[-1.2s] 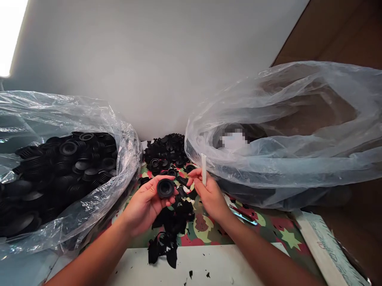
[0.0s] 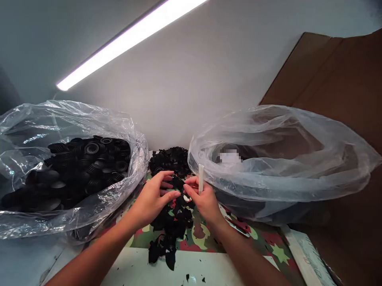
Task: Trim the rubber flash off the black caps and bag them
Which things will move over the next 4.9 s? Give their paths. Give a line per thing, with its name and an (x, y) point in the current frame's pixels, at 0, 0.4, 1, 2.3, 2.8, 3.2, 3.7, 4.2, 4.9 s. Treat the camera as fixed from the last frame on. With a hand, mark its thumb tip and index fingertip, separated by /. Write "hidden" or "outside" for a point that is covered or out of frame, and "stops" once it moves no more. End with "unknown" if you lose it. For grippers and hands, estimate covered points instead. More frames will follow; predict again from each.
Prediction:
white-handled trimming blade: (201, 180) (203, 181) (191, 190) (198, 189) (203, 184) (201, 184) (202, 184) (224, 194) (212, 217)
black ribbed rubber cap: (177, 184) (181, 189) (177, 201) (178, 196) (179, 195) (179, 195) (180, 196) (174, 200) (171, 202)
left hand: (178, 191)/(175, 176) (182, 199)/(180, 180) (185, 212)/(181, 199) (184, 205)/(181, 191) (182, 202)/(180, 189) (183, 201)/(181, 190) (181, 199)/(180, 190) (175, 197)/(178, 197) (173, 201)/(178, 203)
right hand: (183, 183)/(183, 184) (185, 186)/(187, 191) (176, 201)/(186, 204) (181, 194)/(184, 204) (187, 191)/(189, 205) (186, 191)/(189, 207) (185, 192)/(191, 205) (214, 182)/(191, 192) (184, 204)/(183, 209)

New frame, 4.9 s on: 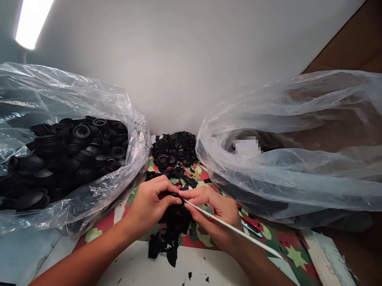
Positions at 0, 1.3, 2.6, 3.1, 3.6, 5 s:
white-handled trimming blade: (224, 223) (216, 179) (218, 181) (179, 167) (193, 179) (208, 216)
black ribbed rubber cap: (173, 198) (181, 191) (150, 166) hidden hidden hidden
left hand: (175, 196)/(181, 200) (174, 196)/(186, 171) (152, 171)/(160, 157) (123, 154)/(127, 147) (182, 194)/(180, 170) (177, 196)/(183, 173)
right hand: (188, 203)/(187, 209) (193, 182)/(189, 188) (200, 178)/(187, 200) (179, 176)/(179, 171) (191, 188)/(184, 185) (184, 198)/(180, 201)

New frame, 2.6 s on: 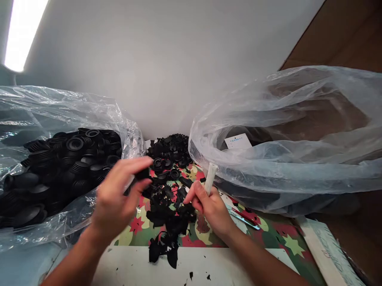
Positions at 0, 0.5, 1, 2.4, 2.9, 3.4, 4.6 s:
white-handled trimming blade: (209, 180) (175, 170) (187, 181) (203, 215) (197, 221) (225, 199) (203, 198)
black ribbed rubber cap: hidden hidden (171, 189) (168, 194) (167, 194) (161, 183) (170, 191)
left hand: (144, 177)/(151, 163) (116, 164)/(120, 156) (178, 196)/(174, 173) (174, 199)/(177, 176) (175, 197)/(178, 178) (170, 183)/(171, 176) (174, 181)/(172, 178)
right hand: (191, 180)/(182, 202) (176, 179)/(175, 174) (186, 190)/(179, 187) (179, 200)/(175, 204) (179, 196)/(171, 197) (190, 184)/(190, 192) (188, 185)/(181, 185)

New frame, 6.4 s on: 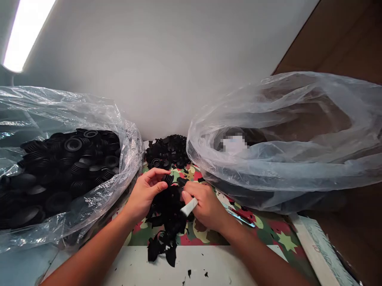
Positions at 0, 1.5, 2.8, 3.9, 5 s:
white-handled trimming blade: (190, 206) (215, 207) (217, 195) (192, 176) (163, 236)
black ribbed rubber cap: (168, 180) (170, 196) (174, 195) (160, 171) (148, 169)
left hand: (173, 184)/(170, 175) (178, 197)/(176, 196) (176, 196)/(175, 193) (163, 173)/(159, 167) (159, 166)/(152, 168)
right hand: (183, 191)/(187, 205) (188, 190)/(183, 191) (188, 183)/(191, 191) (189, 182)/(194, 191) (173, 219)/(185, 227)

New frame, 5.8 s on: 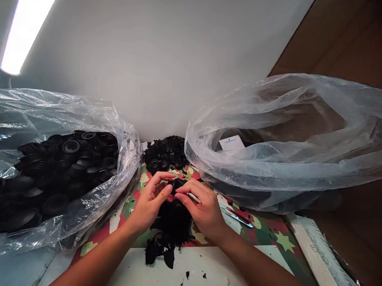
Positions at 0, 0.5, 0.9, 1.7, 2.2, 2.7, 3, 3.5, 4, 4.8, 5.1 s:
white-handled trimming blade: (195, 198) (229, 198) (212, 213) (207, 214) (219, 210) (217, 205) (206, 189) (194, 219) (177, 218) (177, 253) (192, 211)
black ribbed rubber cap: (175, 187) (170, 185) (170, 187) (170, 188) (169, 184) (169, 187) (173, 192) (170, 194) (167, 197) (165, 199) (165, 195)
left hand: (173, 185)/(175, 181) (174, 188)/(172, 175) (176, 193)/(172, 178) (177, 194)/(171, 180) (173, 188)/(171, 173) (178, 193)/(176, 178) (180, 199)/(179, 187) (175, 194)/(175, 192) (177, 197)/(174, 201) (171, 195)/(167, 203) (172, 196)/(171, 200)
right hand: (177, 191)/(175, 197) (226, 182)/(186, 190) (181, 196)/(182, 203) (189, 185)/(183, 189) (189, 189)/(190, 198) (191, 186)/(186, 192) (179, 187)/(183, 200) (181, 191)/(176, 190) (182, 191)/(178, 198) (180, 211)/(169, 221) (177, 194)/(173, 195)

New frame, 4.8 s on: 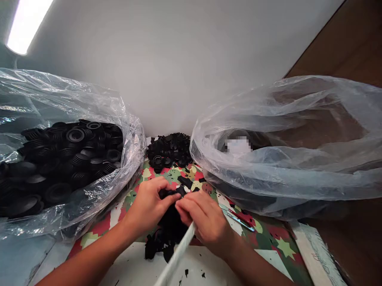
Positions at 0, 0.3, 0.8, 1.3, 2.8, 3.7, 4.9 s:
white-handled trimming blade: (180, 250) (197, 210) (187, 262) (206, 184) (227, 190) (196, 186) (201, 208)
black ribbed rubber cap: (169, 195) (168, 191) (160, 185) (175, 188) (175, 182) hidden hidden
black ribbed rubber cap: hidden hidden hidden hidden hidden (163, 189) (170, 182)
left hand: (175, 191)/(171, 199) (176, 192)/(175, 196) (170, 184)/(168, 189) (182, 192)/(178, 186) (170, 175)/(177, 171) (164, 192)/(163, 191) (179, 190)/(171, 179)
right hand: (185, 208)/(173, 217) (182, 191)/(178, 192) (182, 217)/(173, 227) (181, 189)/(181, 196) (205, 174)/(191, 187) (181, 174)/(174, 185) (182, 189)/(178, 190)

